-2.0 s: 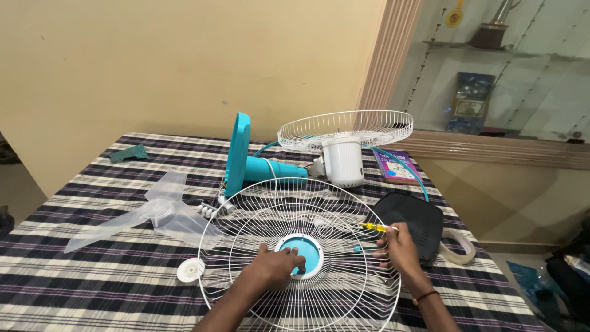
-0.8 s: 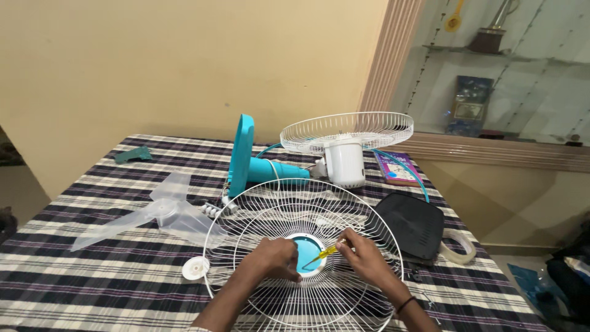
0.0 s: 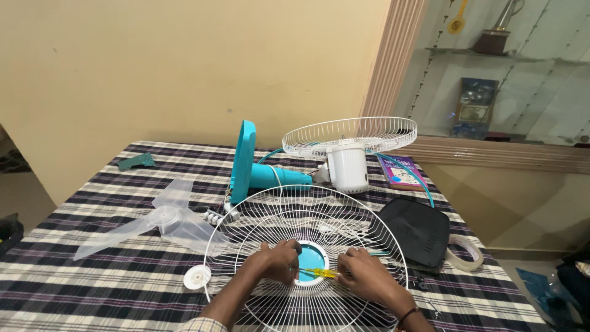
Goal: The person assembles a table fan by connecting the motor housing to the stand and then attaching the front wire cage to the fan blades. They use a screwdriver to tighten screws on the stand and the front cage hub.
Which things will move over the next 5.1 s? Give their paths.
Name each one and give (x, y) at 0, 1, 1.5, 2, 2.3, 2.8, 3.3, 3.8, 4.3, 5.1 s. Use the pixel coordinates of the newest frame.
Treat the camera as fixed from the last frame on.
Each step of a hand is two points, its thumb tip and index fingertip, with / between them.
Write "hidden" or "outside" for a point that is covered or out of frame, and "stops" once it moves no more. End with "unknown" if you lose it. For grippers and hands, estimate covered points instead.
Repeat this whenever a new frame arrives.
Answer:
yellow-handled screwdriver: (321, 273) (317, 273) (321, 270) (327, 274) (320, 270) (324, 271) (324, 272) (335, 277) (338, 269) (354, 262)
left hand: (289, 290)/(293, 283) (287, 294)/(294, 275) (285, 292)/(292, 283) (298, 292)/(285, 281) (295, 289)/(292, 280) (294, 287)/(290, 281) (293, 288)/(291, 281) (299, 293)/(312, 270) (301, 286)/(308, 262) (326, 273)/(338, 228)
right hand: (336, 281)/(344, 275) (335, 280)/(338, 272) (338, 269)/(328, 259) (344, 277)/(341, 268) (342, 276)/(341, 266) (340, 279)/(342, 269) (337, 280)/(345, 272) (349, 291)/(357, 281) (349, 278)/(357, 270) (395, 275)/(403, 238)

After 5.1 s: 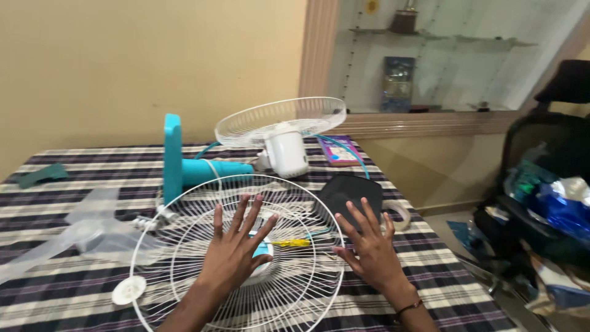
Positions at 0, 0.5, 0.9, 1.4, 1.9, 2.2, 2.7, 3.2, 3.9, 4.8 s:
small metal screw: hidden hidden hidden hidden hidden hidden hidden (305, 223) (257, 237) hidden
left hand: (271, 261)/(278, 215) (319, 269)/(329, 221) (309, 269)/(316, 227) (313, 270)/(316, 237) (300, 261)/(315, 217) (297, 263)/(308, 224) (297, 266)/(302, 229) (262, 242)/(268, 224) (254, 241)/(257, 235) (234, 252)/(236, 247)
right hand: (334, 250)/(337, 215) (369, 251)/(370, 243) (360, 267)/(360, 258) (362, 278)/(366, 271) (364, 260)/(360, 260) (365, 277)/(373, 274) (365, 265)/(364, 263) (309, 226)/(307, 224) (254, 231)/(261, 231) (252, 267)/(248, 268)

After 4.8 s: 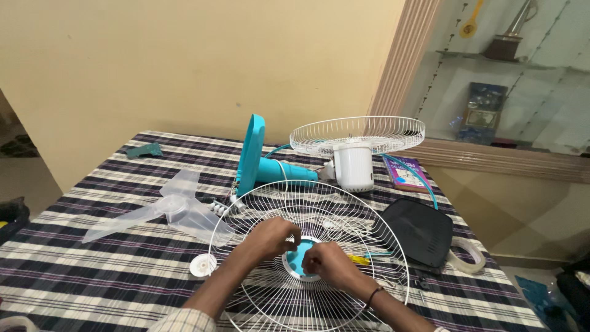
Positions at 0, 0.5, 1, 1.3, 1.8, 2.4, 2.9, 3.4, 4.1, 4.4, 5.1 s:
left hand: (294, 250)/(296, 246) (287, 256)/(287, 256) (287, 262)/(286, 260) (291, 262)/(290, 261) (297, 272)/(295, 267) (297, 280)/(297, 272) (298, 282)/(298, 274) (298, 285)/(297, 275) (295, 281)/(295, 273) stops
right hand: (308, 269)/(305, 269) (307, 271)/(306, 271) (315, 272)/(311, 273) (316, 273)/(311, 275) (315, 276)/(310, 275) (316, 274)/(311, 274) stops

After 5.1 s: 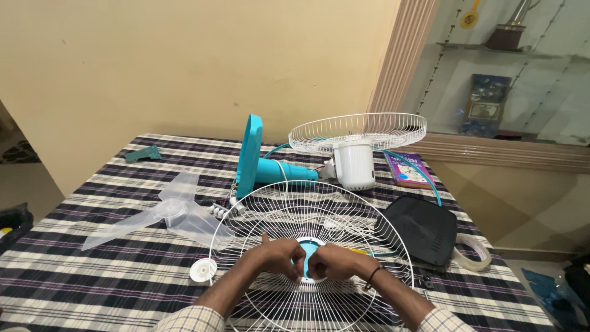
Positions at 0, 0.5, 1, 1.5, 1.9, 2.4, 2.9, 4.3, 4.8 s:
left hand: (299, 284)/(299, 275) (298, 284)/(296, 276) (296, 284)/(295, 277) (298, 228)/(296, 225) (295, 220)/(290, 217) (291, 234)/(286, 232) (290, 235)/(284, 233) (293, 234)/(287, 236) (294, 232)/(286, 237)
right hand: (323, 276)/(316, 276) (322, 275)/(319, 275) (314, 276)/(312, 275) (309, 280)/(309, 277) (306, 282)/(309, 278) (304, 284)/(312, 280) (313, 280)/(309, 270) (320, 259)/(317, 250) (308, 282)/(310, 282)

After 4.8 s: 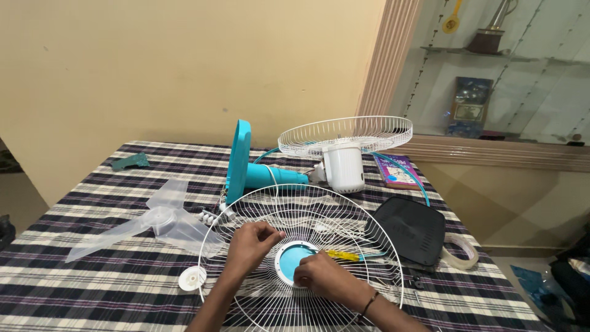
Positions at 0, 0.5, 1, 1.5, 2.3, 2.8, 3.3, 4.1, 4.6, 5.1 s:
small metal screw: (283, 233) (284, 232) (306, 227) (312, 242) (302, 222) (291, 241) (283, 241) (280, 245) (286, 242) (281, 246)
left hand: (284, 235)/(276, 240) (284, 234)/(277, 239) (307, 230)/(306, 232) (313, 246)/(309, 247) (277, 254)/(271, 236) (280, 278)/(274, 243) stops
right hand: (299, 285)/(300, 284) (301, 284)/(302, 282) (310, 239)/(308, 225) (312, 248)/(311, 242) (303, 225)/(304, 225) (293, 241)/(290, 240) (286, 240)/(282, 240) (285, 246)/(282, 247) (289, 243)/(284, 240) (287, 248)/(280, 249)

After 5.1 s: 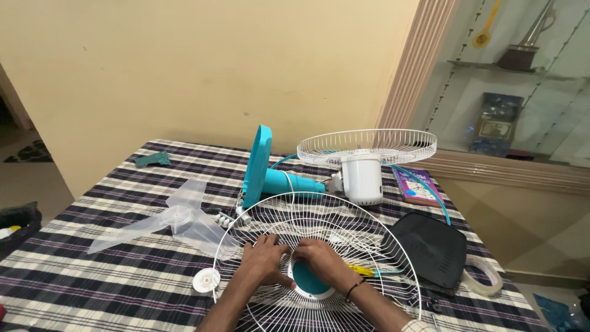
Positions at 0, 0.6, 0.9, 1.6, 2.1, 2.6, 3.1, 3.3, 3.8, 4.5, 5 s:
yellow-handled screwdriver: (361, 270) (361, 270) (361, 270) (349, 268) (349, 270) (365, 272) stops
left hand: (292, 291)/(288, 248) (291, 291)/(289, 251) (294, 253)/(290, 244) (295, 261)/(293, 259) (295, 241)/(293, 236) (366, 262)/(360, 246) (386, 280)/(383, 255) (382, 290)/(378, 265) (377, 299)/(380, 269) stops
right hand: (301, 259)/(294, 259) (311, 251)/(306, 244) (345, 257)/(345, 246) (346, 283)/(350, 267) (352, 280)/(355, 255) (434, 271)/(432, 260) (435, 299)/(435, 289) (438, 301)/(437, 291) (420, 290)/(417, 281) (437, 318)/(434, 302) (452, 315)/(449, 304)

